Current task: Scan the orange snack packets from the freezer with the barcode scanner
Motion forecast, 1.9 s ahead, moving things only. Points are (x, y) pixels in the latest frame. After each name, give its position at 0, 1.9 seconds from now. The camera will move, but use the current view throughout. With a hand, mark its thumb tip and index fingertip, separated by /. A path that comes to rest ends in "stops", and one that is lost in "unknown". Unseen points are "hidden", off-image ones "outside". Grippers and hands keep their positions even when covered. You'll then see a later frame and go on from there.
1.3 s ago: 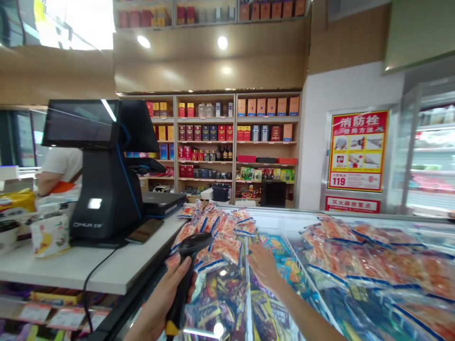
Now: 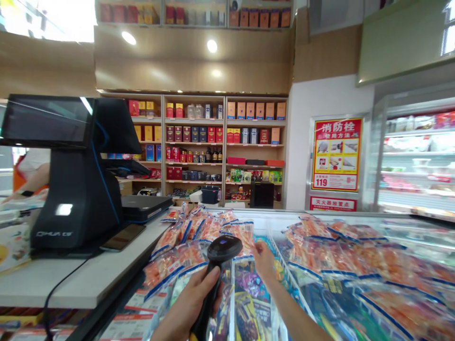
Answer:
black and yellow barcode scanner: (216, 268) (273, 253)
left hand: (222, 267)/(221, 283) (196, 251)/(193, 251)
right hand: (254, 245)/(254, 248) (273, 244)/(264, 257)

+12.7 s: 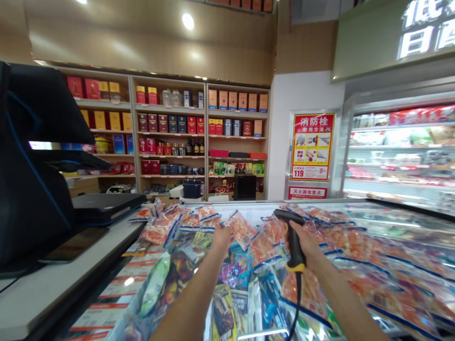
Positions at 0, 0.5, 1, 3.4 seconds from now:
black and yellow barcode scanner: (294, 238) (309, 235) (289, 233) (283, 245)
orange snack packet with blue edge: (240, 229) (274, 233) (266, 243) (266, 243)
orange snack packet with blue edge: (208, 216) (208, 216) (208, 216) (208, 240)
left hand: (232, 224)/(231, 223) (269, 237)/(248, 230) (249, 228)/(236, 221) (227, 223)/(225, 221)
right hand: (290, 223)/(288, 234) (305, 222)/(304, 230) (287, 219)/(280, 224) (281, 228)/(275, 241)

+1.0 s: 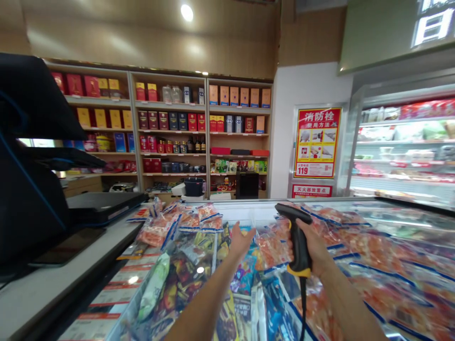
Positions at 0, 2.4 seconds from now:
black and yellow barcode scanner: (298, 238) (291, 251)
orange snack packet with blue edge: (209, 217) (208, 243)
left hand: (252, 230)/(238, 222) (228, 224)/(226, 222)
right hand: (295, 222)/(287, 227) (288, 232)/(282, 247)

